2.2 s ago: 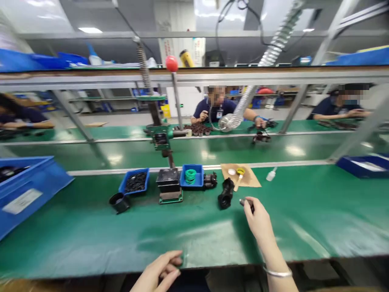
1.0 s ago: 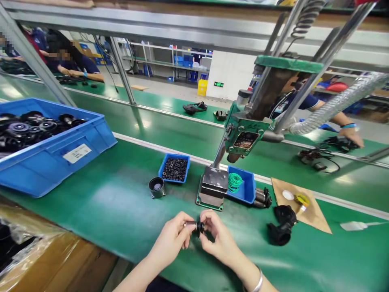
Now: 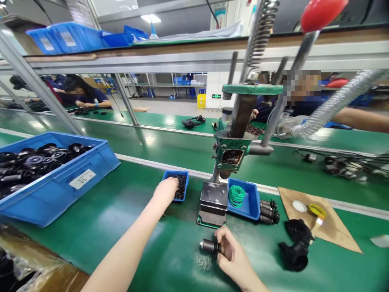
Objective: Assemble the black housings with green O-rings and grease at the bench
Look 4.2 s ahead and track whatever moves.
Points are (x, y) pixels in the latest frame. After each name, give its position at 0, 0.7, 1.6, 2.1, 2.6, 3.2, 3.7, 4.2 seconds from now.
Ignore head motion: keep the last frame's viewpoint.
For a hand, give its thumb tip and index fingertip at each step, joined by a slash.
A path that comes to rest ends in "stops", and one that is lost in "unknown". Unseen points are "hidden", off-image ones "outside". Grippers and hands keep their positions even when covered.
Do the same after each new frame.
black cylindrical rotor with impeller disc: (211, 246) (219, 239) (220, 239) (220, 237) (218, 245) (223, 237) (222, 243) (221, 240)
black cup-shaped housing: (157, 207) (157, 207) (157, 207) (157, 207) (157, 207) (157, 207) (162, 232) (180, 250)
left hand: (177, 187)/(178, 187) (196, 228)/(198, 223) (212, 226)/(210, 230) (210, 231)/(209, 216) (195, 239)/(196, 223) (129, 238)/(132, 239) (169, 233)/(159, 207) (184, 256)/(178, 228)
right hand: (220, 261)/(221, 246) (226, 255)/(231, 243) (225, 257)/(228, 248) (226, 255)/(231, 243) (223, 258)/(230, 247) (226, 247)/(233, 238) stops

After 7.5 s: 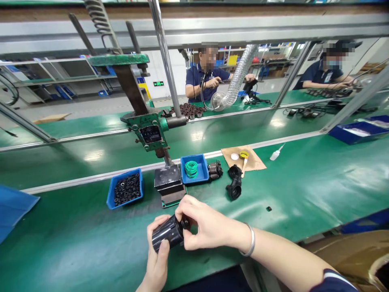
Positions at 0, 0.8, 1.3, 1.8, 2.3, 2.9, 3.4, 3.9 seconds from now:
black cup-shaped housing: (168, 234) (180, 228) (185, 226) (184, 226) stops
green O-ring: hidden hidden hidden hidden hidden (178, 214) (181, 219) (183, 227)
left hand: (160, 236)/(162, 220) (190, 231)/(183, 213) (191, 234)/(184, 217) (188, 233)/(183, 216) (188, 231)/(182, 215) (177, 229)/(174, 214) (174, 226)/(176, 227) (172, 234)/(177, 235)
right hand: (187, 237)/(181, 225) (149, 248)/(142, 225) (195, 215)/(187, 205) (191, 169)/(192, 167) (193, 166)/(196, 169) (189, 213)/(185, 211) (190, 227)/(189, 221) (192, 233)/(189, 231)

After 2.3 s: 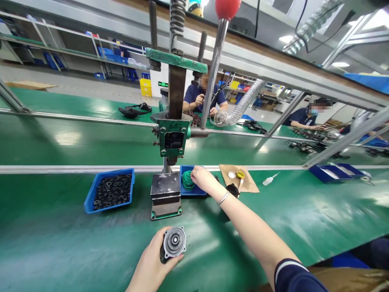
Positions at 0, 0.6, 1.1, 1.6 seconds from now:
green O-ring: hidden (175, 231) (176, 237) (175, 248)
left hand: (177, 252)/(173, 232) (168, 249)/(168, 230) (166, 246)/(169, 247) (162, 255)/(168, 257)
right hand: (192, 177)/(194, 180) (188, 233)/(183, 229) (185, 249)/(184, 242) (185, 256)/(182, 253)

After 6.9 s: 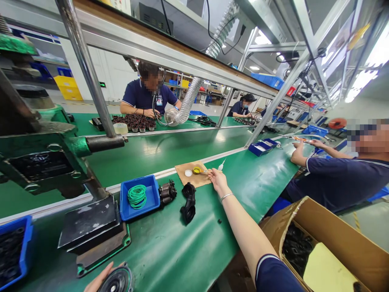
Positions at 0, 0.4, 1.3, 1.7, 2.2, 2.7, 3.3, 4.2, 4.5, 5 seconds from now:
black cylindrical rotor with impeller disc: hidden (116, 289) outside outside outside (124, 288) (127, 286) (123, 286) (119, 289) outside
small wooden-handled grease brush: (207, 173) (209, 169) (132, 251) (138, 253) outside outside outside (152, 268) (205, 174) (204, 178)
right hand: (214, 167)/(212, 169) (216, 165)/(215, 167) (142, 238)/(140, 240) (145, 245)/(141, 247) outside outside outside outside (211, 186)/(204, 181) unknown

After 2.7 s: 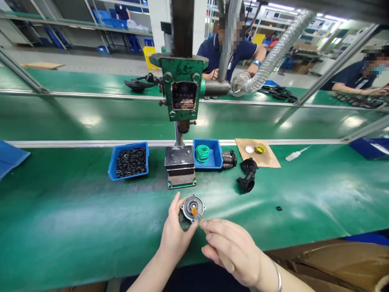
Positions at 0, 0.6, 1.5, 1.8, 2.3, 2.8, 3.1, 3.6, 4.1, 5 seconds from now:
black cylindrical rotor with impeller disc: (193, 207) (196, 207) (193, 206) (190, 206) (186, 205) (182, 205) (185, 206) (188, 208) (189, 208) hidden
black cup-shaped housing: (192, 209) (194, 210) (191, 208) (189, 208) (185, 208) (182, 207) (184, 209) (186, 210) (187, 210) (178, 214)
small wooden-handled grease brush: (201, 221) (188, 217) (216, 206) (274, 153) (270, 158) (266, 162) stops
black housing cover with spouts: (246, 184) (246, 184) (246, 184) (246, 184) (246, 184) (244, 185) (242, 192) (224, 208) (205, 199) (191, 209)
right hand: (209, 251)/(204, 243) (186, 256)/(183, 243) (225, 241)/(219, 229) (281, 168)/(271, 160) unknown

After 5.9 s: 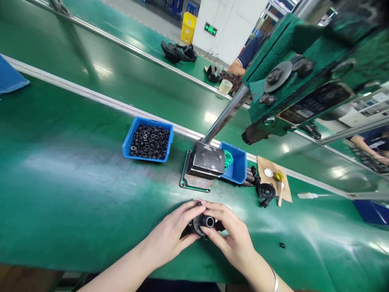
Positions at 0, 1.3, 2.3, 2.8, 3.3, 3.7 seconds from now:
black cup-shaped housing: (191, 225) (217, 153) (220, 155) (211, 149) (303, 230) (340, 240)
black housing cover with spouts: (205, 222) (212, 146) (210, 145) (195, 135) (246, 197) (318, 225)
left hand: (194, 232)/(201, 206) (227, 165)/(224, 140) (227, 168)/(221, 141) (220, 169)/(212, 141) (279, 226)/(285, 207) (299, 257)/(323, 245)

